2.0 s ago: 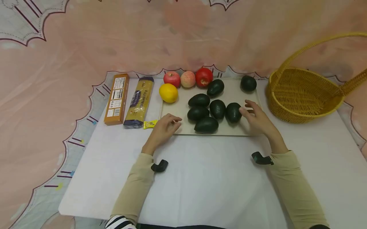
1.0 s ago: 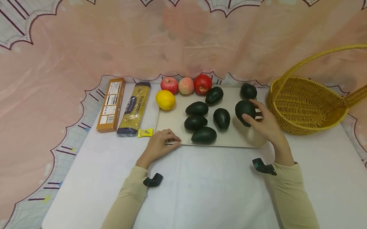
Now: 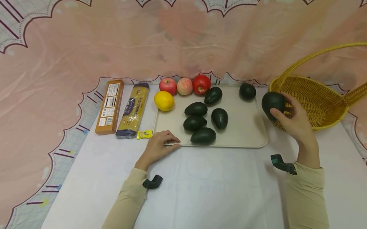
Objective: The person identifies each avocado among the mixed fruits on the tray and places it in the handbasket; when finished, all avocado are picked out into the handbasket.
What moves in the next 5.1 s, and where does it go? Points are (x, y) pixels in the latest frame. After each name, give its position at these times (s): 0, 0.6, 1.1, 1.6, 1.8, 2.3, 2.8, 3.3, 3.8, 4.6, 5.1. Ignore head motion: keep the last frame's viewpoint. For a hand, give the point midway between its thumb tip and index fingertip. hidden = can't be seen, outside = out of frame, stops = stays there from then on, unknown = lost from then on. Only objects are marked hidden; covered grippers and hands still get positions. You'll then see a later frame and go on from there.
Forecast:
dark green avocado: (274, 106) (289, 105) (296, 106) (288, 108) (285, 109) stops
right hand: (271, 102) (289, 101) (295, 102) (287, 103) (284, 104) (280, 105) (281, 105) (285, 101) (279, 100) (255, 97) (248, 89)

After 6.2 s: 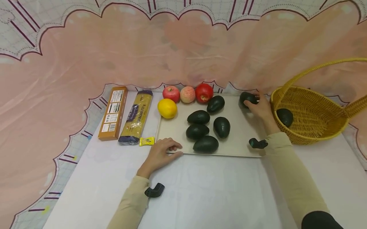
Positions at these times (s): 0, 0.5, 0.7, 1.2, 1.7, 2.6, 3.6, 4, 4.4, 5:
dark green avocado: (248, 101) (250, 98) (251, 98) (252, 101) (258, 106) (279, 109) (303, 114) (305, 117) (305, 119) (304, 124)
right hand: (246, 96) (247, 95) (249, 95) (250, 99) (255, 105) (277, 111) (301, 112) (303, 114) (304, 116) (301, 120)

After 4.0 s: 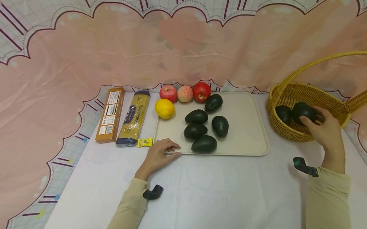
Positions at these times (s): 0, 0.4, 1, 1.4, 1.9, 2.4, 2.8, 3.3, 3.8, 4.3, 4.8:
dark green avocado: (304, 114) (304, 116) (303, 121) (303, 122) stops
right hand: (303, 111) (303, 113) (301, 117) (299, 118) (300, 114) (295, 109) (284, 107) (262, 109) (235, 117) (217, 124) (217, 124)

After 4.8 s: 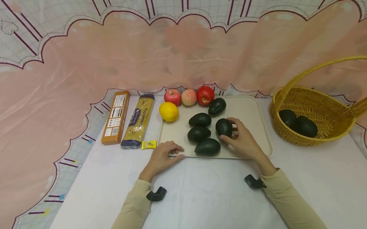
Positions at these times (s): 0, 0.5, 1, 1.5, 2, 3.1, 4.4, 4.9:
dark green avocado: (224, 128) (239, 119) (255, 114) (267, 110) (285, 112) (313, 111) (320, 116) (319, 118)
right hand: (220, 127) (237, 118) (253, 112) (266, 107) (281, 107) (310, 106) (315, 113) (315, 115)

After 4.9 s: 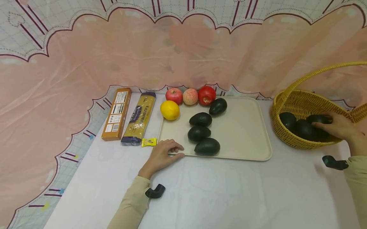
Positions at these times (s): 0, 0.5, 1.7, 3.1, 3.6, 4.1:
dark green avocado: (207, 147) (207, 147) (207, 147) (207, 147) (208, 147) (219, 138)
right hand: (315, 118) (312, 116) (265, 123) (207, 148) (206, 147) (216, 137)

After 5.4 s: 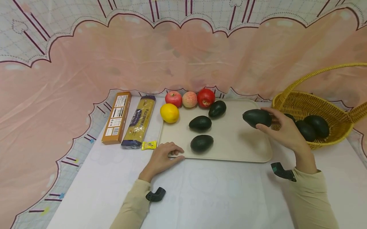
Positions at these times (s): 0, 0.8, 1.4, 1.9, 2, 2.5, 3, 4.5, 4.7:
dark green avocado: (257, 118) (289, 113) (300, 111) (300, 107) (300, 106) (295, 106) (292, 106) (287, 111) (287, 111)
right hand: (255, 118) (287, 113) (298, 110) (299, 103) (298, 103) (291, 103) (284, 103) (289, 105) (288, 105)

